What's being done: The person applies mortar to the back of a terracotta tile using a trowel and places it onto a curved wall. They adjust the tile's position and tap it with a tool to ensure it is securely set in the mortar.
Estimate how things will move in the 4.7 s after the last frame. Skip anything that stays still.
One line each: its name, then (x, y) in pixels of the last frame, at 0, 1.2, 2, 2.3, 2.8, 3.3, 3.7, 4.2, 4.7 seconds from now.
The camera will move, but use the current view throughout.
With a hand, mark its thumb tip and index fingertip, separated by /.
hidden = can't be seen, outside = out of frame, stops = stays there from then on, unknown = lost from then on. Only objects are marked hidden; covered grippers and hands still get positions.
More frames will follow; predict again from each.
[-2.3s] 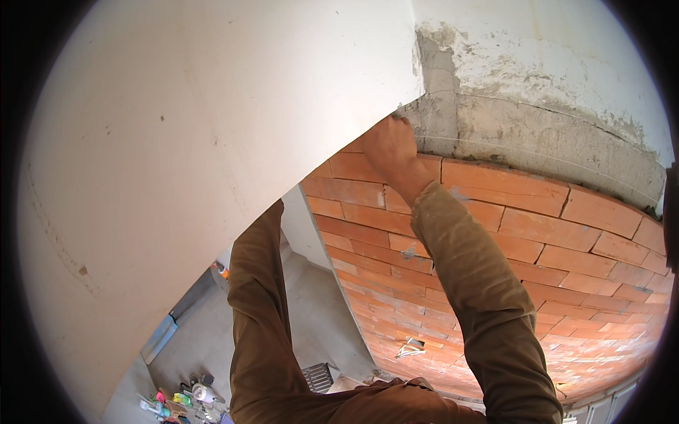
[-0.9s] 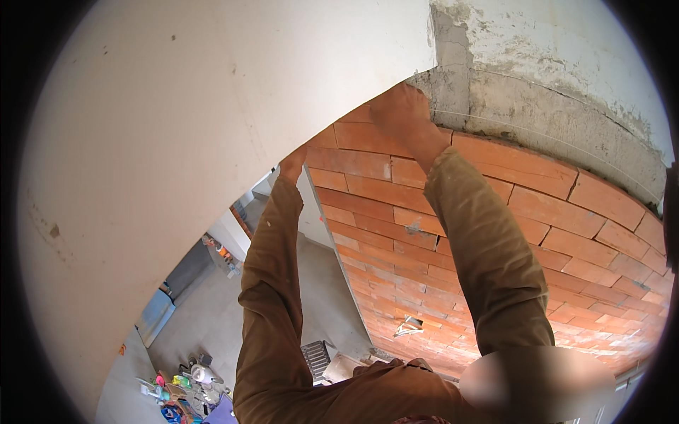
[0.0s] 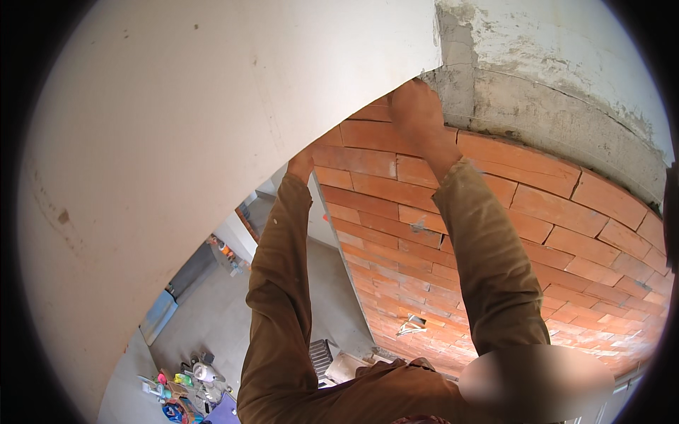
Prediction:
long terracotta tile: (366, 112) (364, 122) (494, 343) (482, 374) (453, 378) (458, 388) (477, 389) (470, 392) (474, 394)
wooden-handled trowel: hidden hidden (501, 423) (501, 423) outside outside (493, 423) outside outside
left hand: (306, 128)/(304, 115) (273, 128)/(294, 117) (475, 309)/(473, 322) (476, 355)/(471, 360) (450, 371)/(444, 373) (456, 380)/(452, 382) (473, 385)/(469, 387) (467, 387)/(462, 389) (470, 389)/(465, 391)
right hand: (394, 98)/(397, 98) (438, 129)/(435, 123) (521, 366)/(524, 362) (489, 397)/(493, 396) outside outside outside outside outside

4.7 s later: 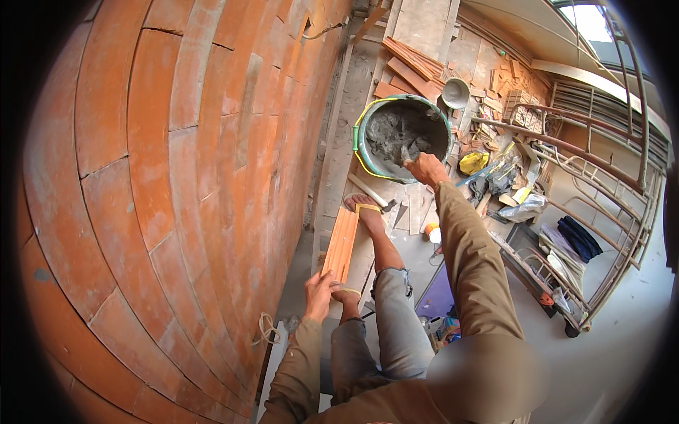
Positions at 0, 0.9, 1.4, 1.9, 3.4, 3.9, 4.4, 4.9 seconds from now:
long terracotta tile: (341, 246) (366, 177) (346, 168) (331, 226) (309, 200) (273, 278) (263, 349) (265, 349)
wooden-handled trowel: (406, 158) (386, 188) (403, 227) (403, 156) (395, 247) (371, 301) (326, 336) (350, 363)
left hand: (331, 271)/(334, 270) (358, 199)/(362, 199) (336, 191)/(340, 192) (320, 252)/(324, 253) (291, 228)/(299, 228) (263, 310)/(270, 309) (257, 369)/(262, 360) (256, 368)/(263, 369)
right hand: (407, 162)/(417, 164) (383, 223)/(394, 207) (412, 256)/(417, 239) (407, 161)/(409, 164) (409, 274)/(412, 255) (406, 311)/(401, 314) (364, 344)/(371, 329) (390, 362)/(387, 362)

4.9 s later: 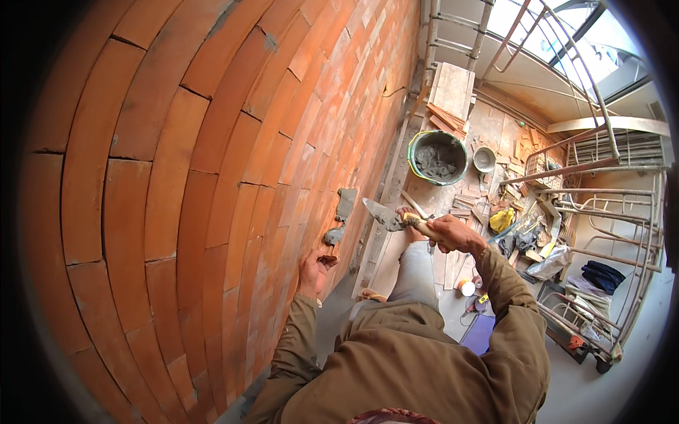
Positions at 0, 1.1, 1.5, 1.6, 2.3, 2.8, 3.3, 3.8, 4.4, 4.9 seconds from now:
long terracotta tile: (338, 224) (349, 214) (343, 226) (339, 229) (340, 235) (344, 233) (338, 239) (342, 237) (327, 244) (334, 248)
wooden-handled trowel: (401, 220) (372, 214) (414, 221) (405, 221) (387, 243) (388, 225) (378, 245) (377, 223) (389, 215) (406, 235)
left hand: (319, 248)/(325, 250) (330, 229)/(339, 229) (326, 244)/(333, 244) (324, 247)/(331, 248) (324, 250)/(333, 251) (329, 253)/(337, 255) (326, 254)/(333, 254) (327, 256)/(337, 256) (315, 268)/(323, 269) (322, 271)/(330, 272)
right hand: (428, 221)/(426, 237) (392, 243)/(390, 224) (434, 247)/(430, 232) (428, 245)/(424, 228) (418, 263)/(410, 248) (408, 250)/(408, 233) (412, 267)/(407, 251) (401, 249)/(398, 232) (415, 240)/(409, 225) (433, 252)/(428, 238)

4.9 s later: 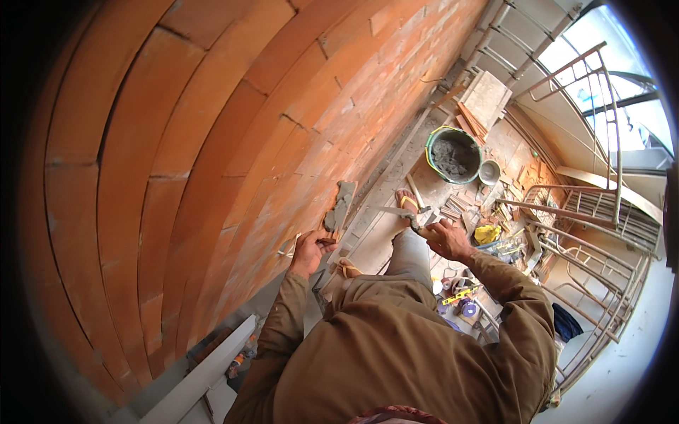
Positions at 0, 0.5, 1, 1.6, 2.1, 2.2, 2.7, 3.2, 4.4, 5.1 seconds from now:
long terracotta tile: (338, 211) (364, 230) (380, 213) (400, 168) (400, 151) (394, 151) (386, 164) (373, 162) (377, 177) (364, 205)
wooden-handled trowel: (411, 218) (460, 173) (448, 171) (449, 165) (431, 185) (434, 186) (425, 177) (419, 167) (398, 197) (453, 178)
left hand: (320, 231)/(327, 234) (348, 243)/(354, 247) (366, 228)/(372, 229) (389, 178)/(393, 184) (389, 161)/(394, 166) (382, 162)/(387, 167) (365, 173)/(373, 179) (356, 176)/(362, 182) (358, 187)/(366, 191) (347, 218)/(353, 225)
right hand: (431, 242)/(431, 228) (460, 178)/(463, 185) (449, 173)/(449, 178) (455, 185)/(457, 181) (434, 211)/(439, 198) (439, 212)/(443, 199) (436, 200)/(435, 190) (427, 201)/(431, 187) (409, 227)/(411, 211) (452, 186)/(454, 191)

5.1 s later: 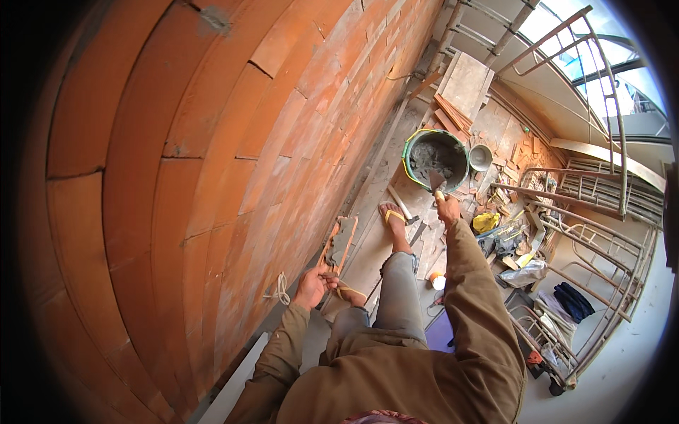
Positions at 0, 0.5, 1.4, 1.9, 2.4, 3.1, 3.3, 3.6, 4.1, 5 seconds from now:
long terracotta tile: (337, 247) (347, 265) (259, 357) (218, 423) outside outside outside outside outside outside
wooden-handled trowel: (437, 188) (426, 174) (382, 325) hidden hidden hidden hidden hidden hidden hidden
left hand: (321, 266)/(328, 271) (332, 287)/(341, 288) (245, 392)/(253, 373) outside/(213, 415) outside outside outside outside outside outside
right hand: (437, 197)/(441, 201) (426, 176)/(431, 178) (269, 318)/(253, 316) (193, 416)/outside outside unknown

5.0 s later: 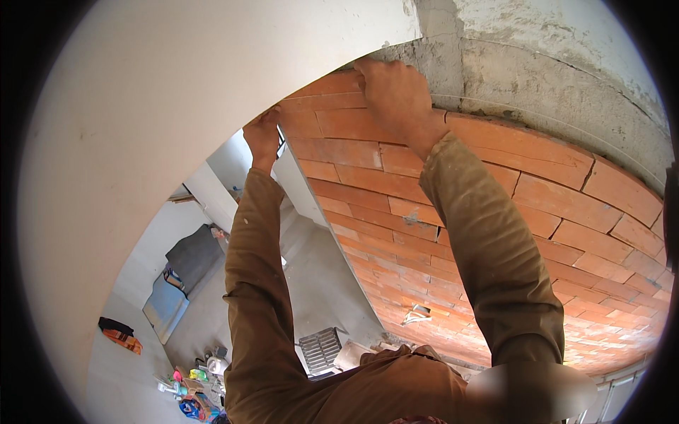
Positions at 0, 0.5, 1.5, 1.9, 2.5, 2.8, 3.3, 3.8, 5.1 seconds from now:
long terracotta tile: (324, 91) (336, 96) (338, 96) (331, 98) (330, 95) (330, 95) (332, 95) (323, 95) hidden
left hand: (276, 107)/(276, 104) (260, 104)/(261, 100) (257, 104)/(256, 101) (275, 113)/(270, 109) (298, 105)/(282, 101) (298, 103)/(290, 104) (307, 99)/(289, 101) (260, 100)/(259, 99) (327, 293)/(325, 290)
right hand: (367, 79)/(367, 78) (371, 82)/(368, 77) (366, 83)/(365, 84) (377, 96)/(374, 88) (379, 114)/(367, 92) (378, 114)/(367, 91) (376, 114)/(367, 90) (378, 117)/(369, 93) (426, 391)/(431, 392)

